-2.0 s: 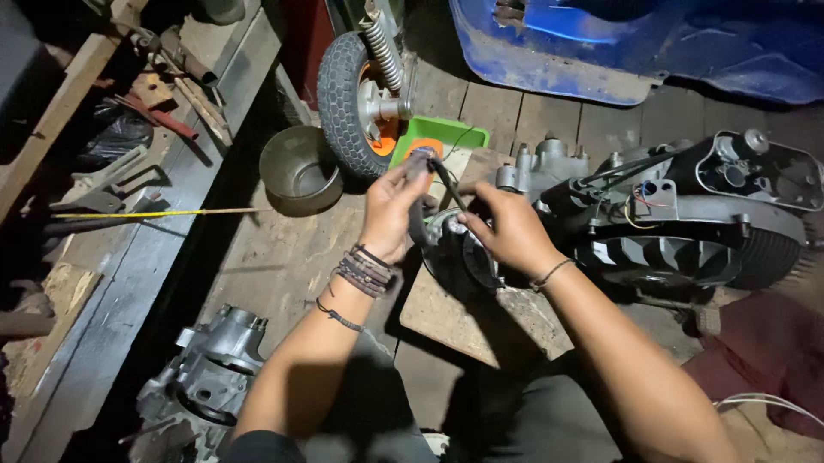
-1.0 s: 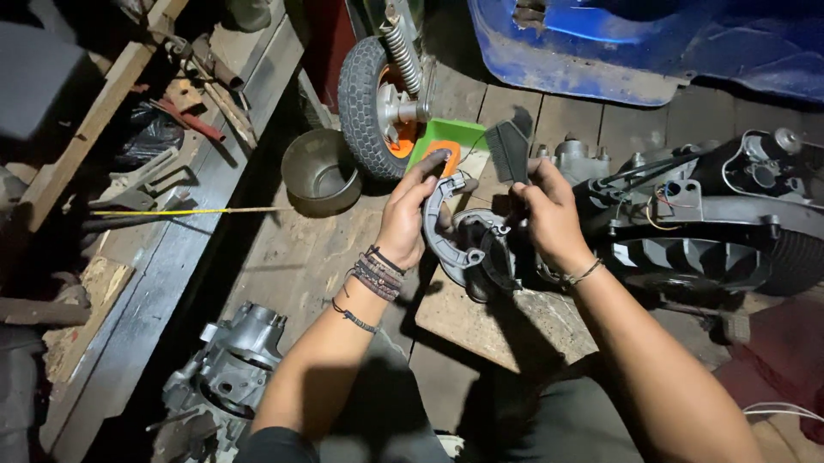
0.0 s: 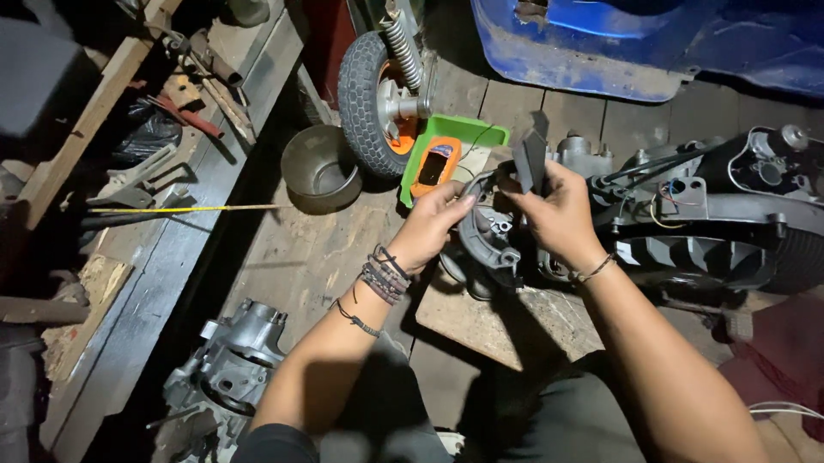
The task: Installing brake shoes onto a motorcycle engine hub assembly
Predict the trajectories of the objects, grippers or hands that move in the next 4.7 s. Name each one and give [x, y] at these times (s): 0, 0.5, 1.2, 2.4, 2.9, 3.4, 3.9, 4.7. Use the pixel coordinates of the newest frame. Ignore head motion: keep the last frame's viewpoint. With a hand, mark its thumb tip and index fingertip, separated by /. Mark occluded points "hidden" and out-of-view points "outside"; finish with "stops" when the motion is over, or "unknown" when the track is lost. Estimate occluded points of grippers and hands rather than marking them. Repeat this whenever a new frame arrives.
curved silver brake shoe: [469, 231] [441, 201] [423, 196] [409, 190] [417, 192] [410, 191] [415, 191] [429, 190]
black brush with pointed handle: [532, 167] [590, 159] [586, 171] [537, 238] [521, 244] [560, 231] [551, 232] [559, 221]
left hand: [473, 197]/[480, 192] [435, 174]/[442, 175] [413, 164]/[423, 164] [388, 165]/[390, 164] [406, 166]/[400, 162] [388, 163]/[390, 157] [397, 166]/[390, 156] [404, 164]/[403, 153]
right hand: [494, 183]/[507, 173] [586, 146]/[542, 169] [519, 174]/[528, 168] [485, 212]/[473, 208] [480, 216]/[470, 213] [498, 201]/[486, 198] [489, 210]/[482, 210] [505, 203]/[496, 199]

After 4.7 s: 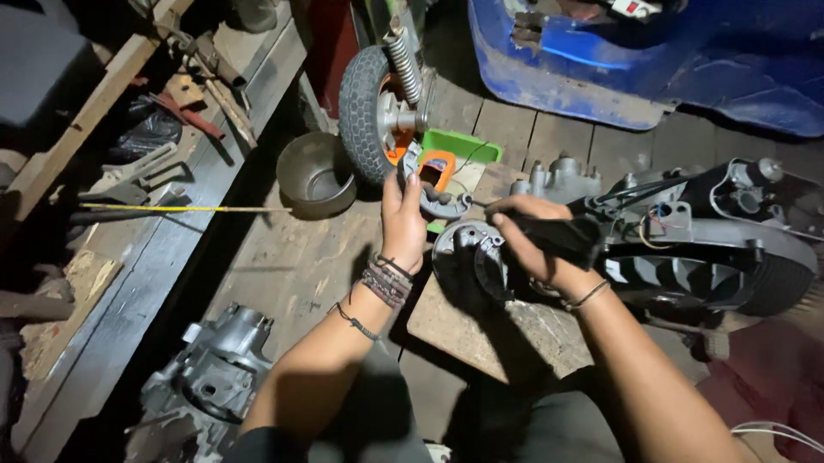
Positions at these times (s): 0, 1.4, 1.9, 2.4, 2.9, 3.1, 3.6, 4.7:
curved silver brake shoe: [424, 199] [429, 199] [430, 206] [430, 207] [426, 209] [419, 204] [442, 213] [445, 220]
black brush with pointed handle: [550, 234] [549, 237] [533, 237] [538, 233] [535, 237] [564, 235] [563, 243] [551, 240]
left hand: [401, 173]/[400, 162] [429, 188]/[420, 164] [425, 186]/[415, 167] [434, 188]/[427, 171] [428, 188]/[420, 171] [424, 185]/[418, 169] [449, 211]/[447, 182] [453, 215]/[457, 190]
right hand: [499, 215]/[490, 210] [495, 216]/[488, 214] [487, 221]/[484, 220] [486, 221]/[481, 219] [486, 228]/[481, 227] [504, 211]/[495, 206] [496, 210]/[486, 203] [493, 211]/[487, 210]

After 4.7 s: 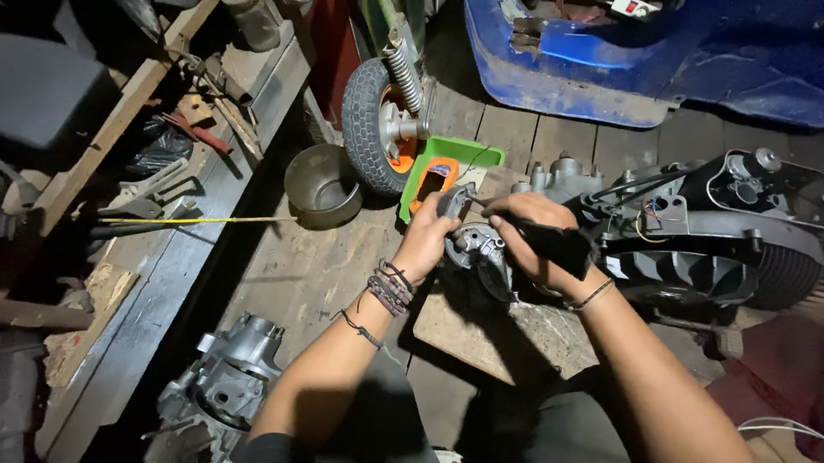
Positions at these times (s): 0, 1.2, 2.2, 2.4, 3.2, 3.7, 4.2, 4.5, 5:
black brush with pointed handle: [551, 240] [562, 225] [583, 218] [578, 229] [559, 235] [554, 237] [554, 230] [553, 234] [545, 232]
right hand: [493, 214]/[487, 213] [502, 209]/[495, 211] [513, 201]/[504, 200] [512, 205]/[505, 205] [500, 215]/[496, 218] [495, 213]/[489, 218] [503, 214]/[495, 219] [499, 210]/[490, 213] [491, 213]/[483, 218]

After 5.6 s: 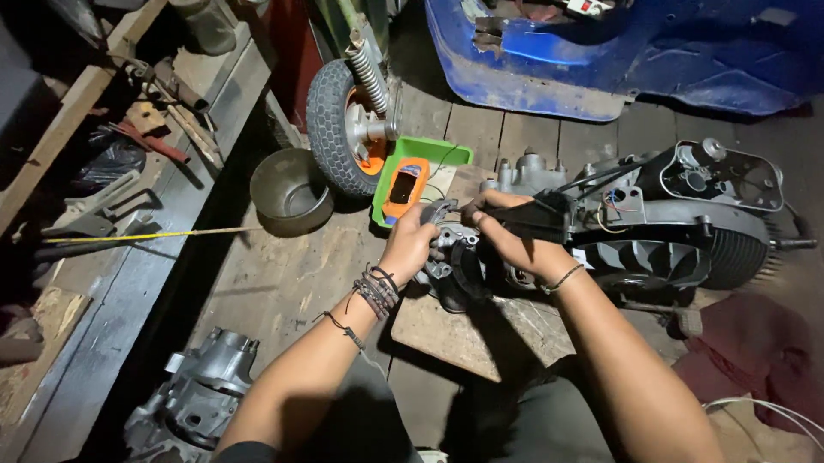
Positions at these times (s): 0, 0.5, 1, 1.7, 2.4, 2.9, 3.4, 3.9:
curved silver brake shoe: [426, 237] [425, 235] [424, 233] [419, 238] [434, 215] [432, 207] [437, 198] [408, 195]
black brush with pointed handle: [528, 220] [513, 226] [523, 229] [523, 226] [545, 216] [546, 209] [572, 210] [556, 205]
left hand: [434, 228]/[439, 213] [438, 228]/[443, 213] [433, 220]/[437, 207] [430, 217]/[435, 205] [432, 220]/[443, 201] [449, 230]/[464, 207] [450, 219]/[403, 167] [437, 205]/[438, 196]
right hand: [472, 215]/[472, 211] [463, 219]/[460, 218] [468, 210]/[465, 210] [469, 212]/[469, 214] [489, 185]/[477, 183] [488, 191]/[493, 178] [497, 181]/[502, 171] [497, 180]/[487, 167]

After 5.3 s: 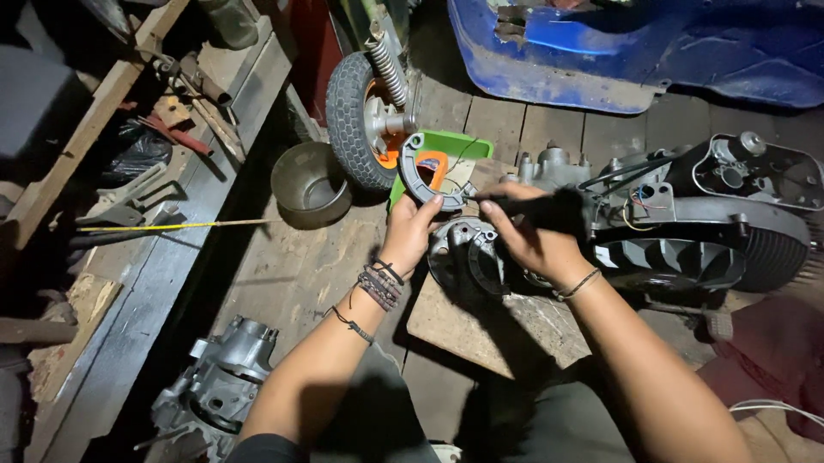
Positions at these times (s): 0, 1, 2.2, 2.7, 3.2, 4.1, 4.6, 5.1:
black brush with pointed handle: [548, 211] [550, 220] [551, 237] [541, 246] [537, 250] [540, 253] [537, 253] [545, 246]
right hand: [484, 202]/[476, 195] [487, 209]/[481, 204] [477, 205]/[473, 203] [479, 213]/[476, 213] [476, 214]/[471, 213] [476, 219]/[472, 218] [476, 218]/[470, 218] [484, 217]/[477, 214]

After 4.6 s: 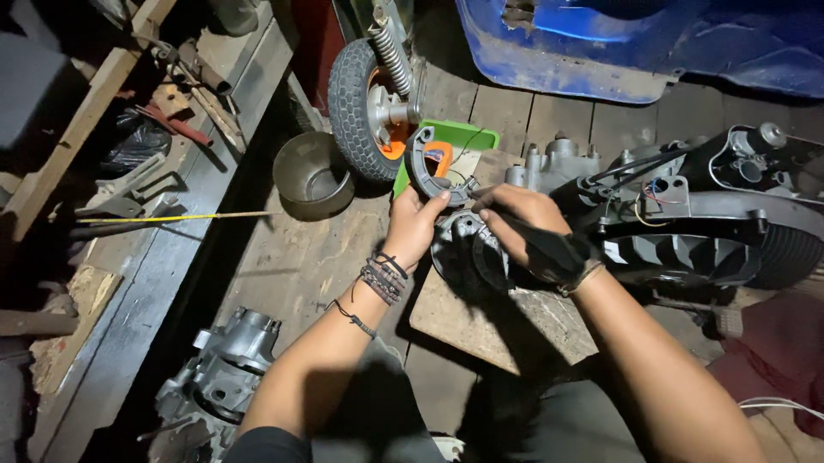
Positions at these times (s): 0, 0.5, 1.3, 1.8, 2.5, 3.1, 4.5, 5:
curved silver brake shoe: [418, 175] [425, 177] [452, 200] [438, 210] [451, 244] [451, 241] [443, 229] [446, 232]
black brush with pointed handle: [543, 247] [552, 240] [588, 227] [590, 224] [585, 224] [560, 237] [526, 235] [553, 239]
left hand: [449, 192]/[448, 176] [452, 196]/[451, 183] [460, 215]/[456, 224] [446, 198]/[447, 213] [463, 207]/[474, 204] [452, 195]/[463, 206] [445, 187]/[458, 195] [446, 188]/[455, 199]
right hand: [482, 209]/[475, 210] [490, 209]/[482, 206] [511, 191]/[504, 184] [512, 193]/[507, 186] [497, 191]/[492, 184] [486, 208]/[481, 204] [496, 208]/[491, 186] [481, 210]/[476, 195]

